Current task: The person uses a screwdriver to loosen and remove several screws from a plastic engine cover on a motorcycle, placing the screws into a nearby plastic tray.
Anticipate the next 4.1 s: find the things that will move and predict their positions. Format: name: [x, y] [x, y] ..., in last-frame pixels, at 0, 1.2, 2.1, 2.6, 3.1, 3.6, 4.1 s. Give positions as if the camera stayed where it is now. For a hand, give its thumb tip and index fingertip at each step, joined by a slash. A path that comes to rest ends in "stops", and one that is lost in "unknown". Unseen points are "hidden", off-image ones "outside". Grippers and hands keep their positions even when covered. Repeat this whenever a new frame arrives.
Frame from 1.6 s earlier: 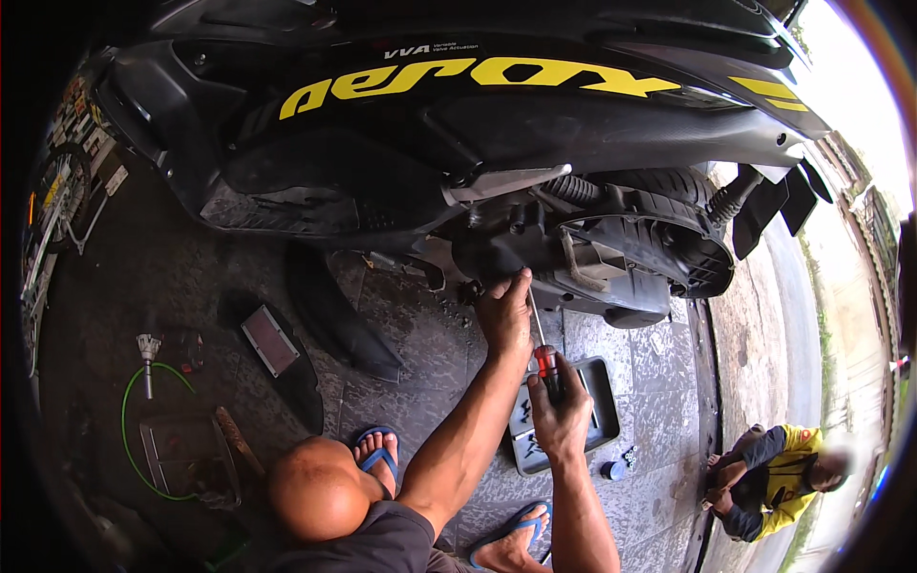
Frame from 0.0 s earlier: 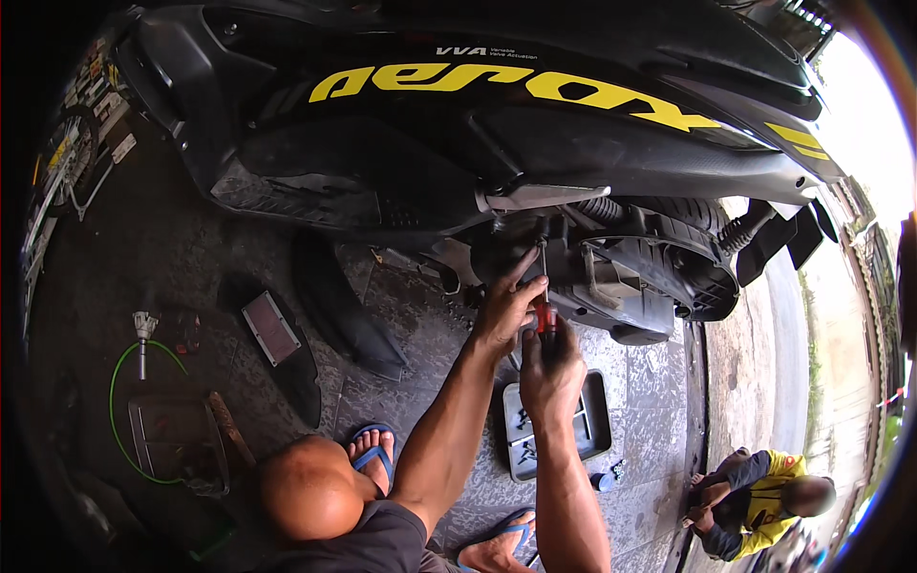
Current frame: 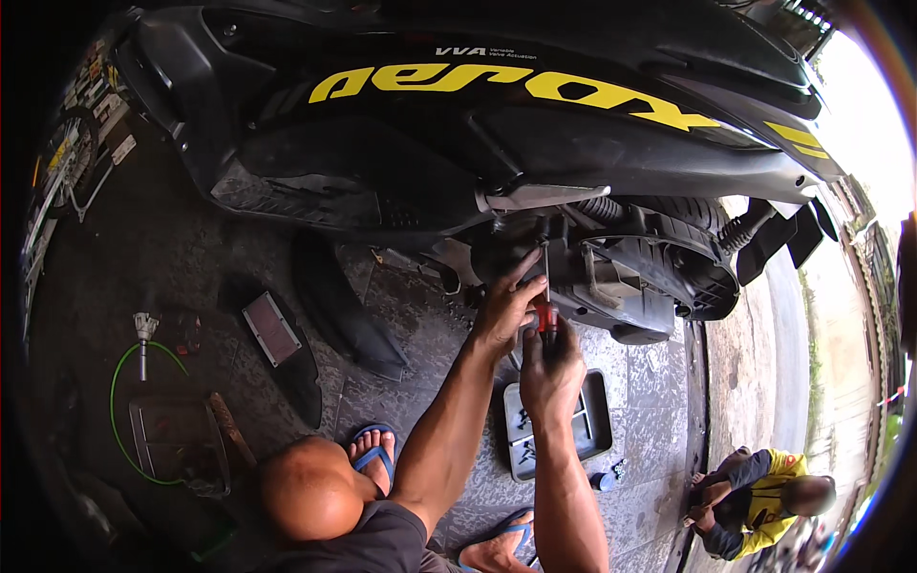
red and black handled screwdriver: [547, 317] [527, 309] [519, 307] stops
left hand: [546, 277]/[541, 253] [537, 262]/[541, 271] [535, 249]/[534, 263] [542, 243]/[539, 253] [542, 235]/[537, 248] stops
right hand: [536, 332]/[553, 313] [543, 316]/[523, 315] [528, 321]/[518, 305] [538, 328]/[512, 316] [547, 326]/[514, 315] [524, 323]/[517, 312] [532, 323]/[549, 319]

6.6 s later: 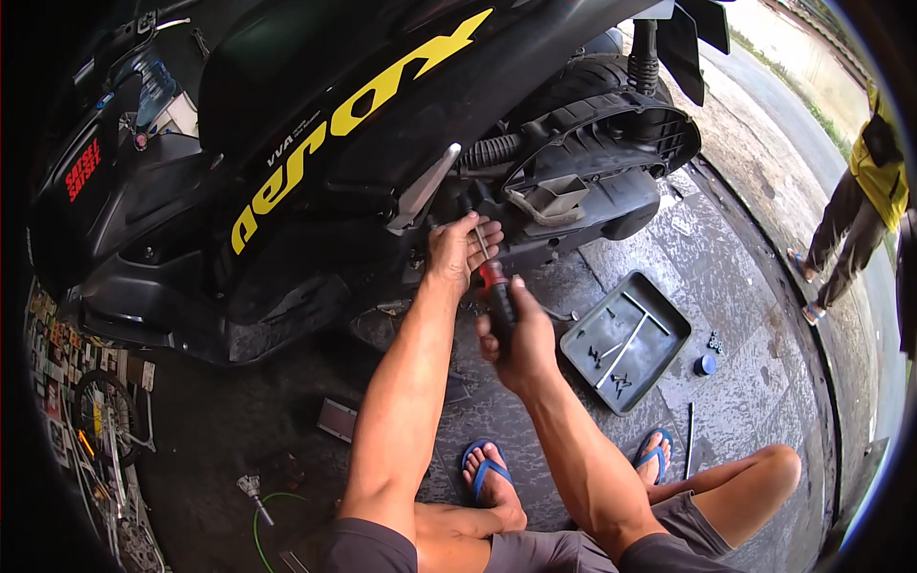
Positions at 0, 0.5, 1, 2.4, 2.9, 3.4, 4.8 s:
red and black handled screwdriver: [493, 274] [494, 278] [498, 277] [480, 274] [492, 276] [481, 273] [630, 316]
left hand: [474, 210]/[484, 217] [475, 211]/[485, 219] [475, 213]/[484, 221] [464, 206]/[471, 219] [466, 208]/[473, 218] [464, 208]/[470, 216] [570, 341]/[573, 339]
right hand: [511, 282]/[487, 285] [503, 287]/[498, 281] [524, 282]/[492, 281] [488, 289]/[493, 280] [507, 286]/[489, 292] [502, 282]/[478, 289] [632, 329]/[630, 323]

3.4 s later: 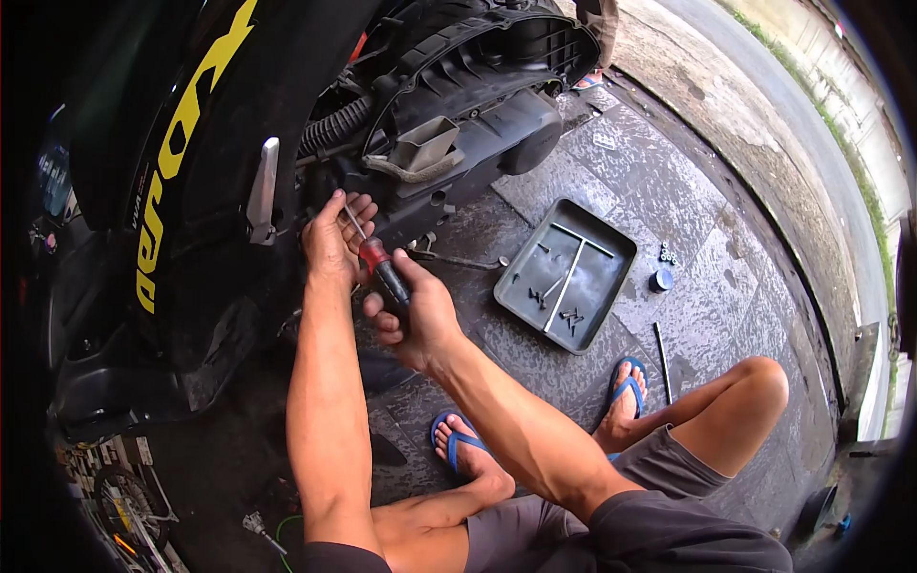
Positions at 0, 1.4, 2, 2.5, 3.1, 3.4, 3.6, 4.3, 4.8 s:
red and black handled screwdriver: [374, 254] [555, 256] [440, 330] [419, 340] [406, 334] [392, 308] [389, 301] [380, 295] [379, 290]
left hand: [342, 189]/[353, 195] [508, 289]/[511, 286] [392, 267]/[402, 277] [373, 272]/[377, 286] [371, 269]/[367, 280] [363, 258]/[361, 258] [362, 253]/[360, 252] stops
right hand: [391, 260]/[371, 274] [560, 270]/[557, 262] [473, 338]/[467, 331] [445, 356]/[442, 339] [436, 347]/[439, 333] [417, 323]/[421, 309] [412, 318]/[418, 303] [399, 305]/[400, 304] [412, 298]/[402, 303]

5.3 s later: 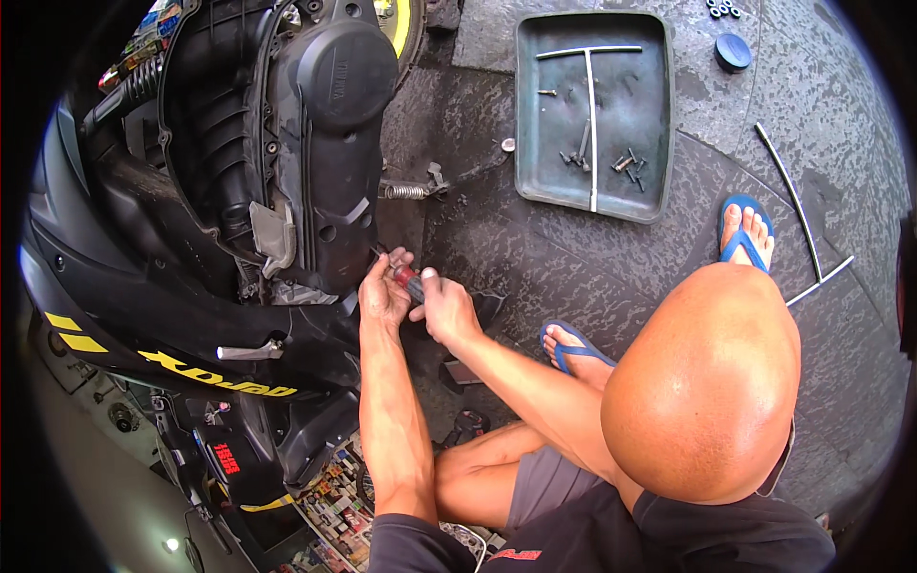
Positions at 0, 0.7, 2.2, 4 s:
red and black handled screwdriver: [405, 276] [406, 275] [437, 236] [433, 250]
left hand: [382, 249]/[398, 249] [391, 265]/[391, 285] [413, 223]/[431, 226] [411, 228]/[430, 230]
right hand: [426, 272]/[431, 275] [413, 287]/[426, 273] [458, 234]/[447, 261] [441, 245]/[430, 263]

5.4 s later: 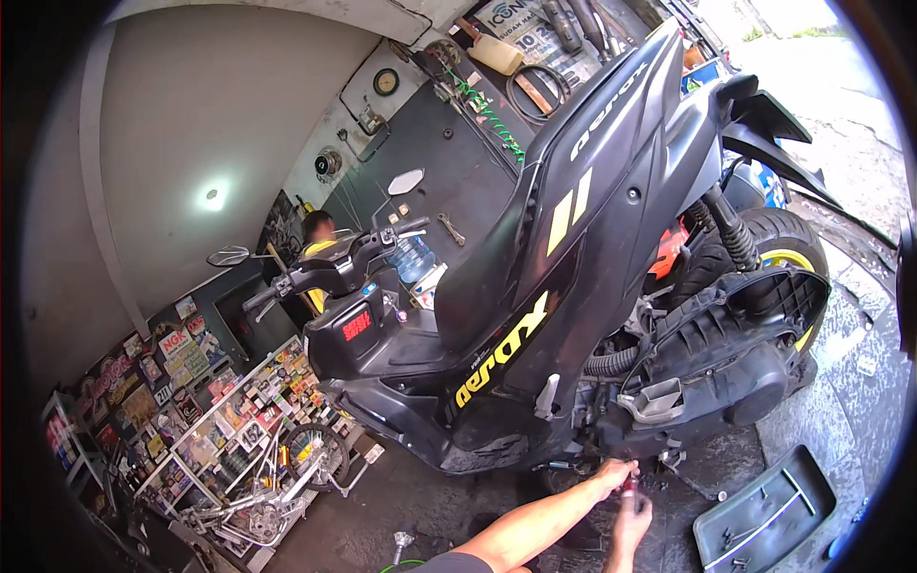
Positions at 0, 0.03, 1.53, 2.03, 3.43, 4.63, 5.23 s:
red and black handled screwdriver: [629, 484] [630, 483] [635, 492] [637, 488] [630, 496] [644, 490] [657, 478]
left hand: [638, 460]/[638, 473] [637, 460]/[636, 473] outside/[667, 570] outside/[670, 565] outside/[669, 558] [679, 558]/[689, 540] [668, 547]/[677, 528]
right hand: [637, 493]/[627, 501] [632, 495]/[631, 499] [627, 503]/[643, 501] [629, 499]/[649, 492] [644, 492]/[622, 498] [637, 487]/[644, 493] [648, 474]/[659, 478]

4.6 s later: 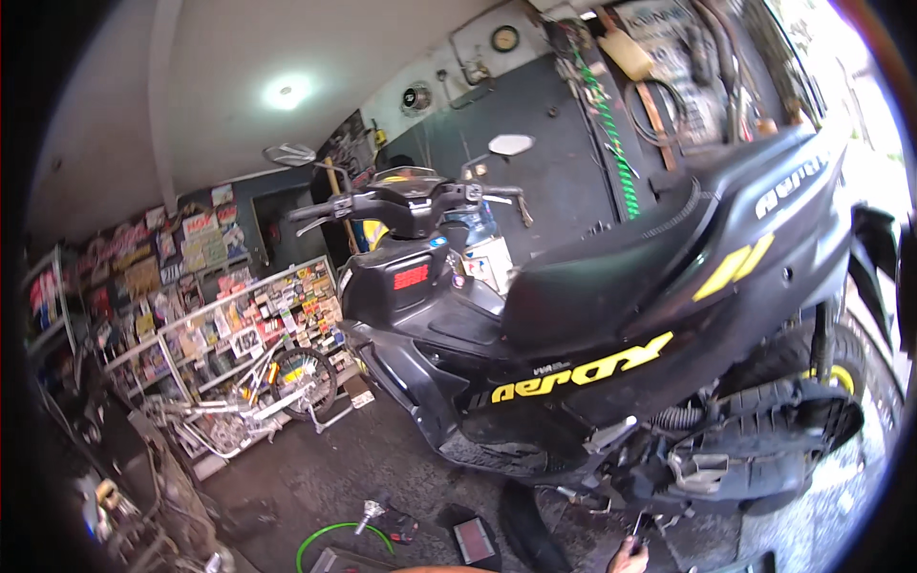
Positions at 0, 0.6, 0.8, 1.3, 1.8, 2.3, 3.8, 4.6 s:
red and black handled screwdriver: [633, 541] [650, 534] [651, 537] [648, 542] [655, 537] [650, 541] [646, 537] [640, 536]
right hand: [630, 536]/[630, 544] [644, 528]/[651, 535] [649, 531]/[653, 540] [657, 529]/[645, 541] [660, 529]/[653, 538] [656, 528]/[652, 537] [652, 526]/[641, 534] [660, 534]/[638, 539]

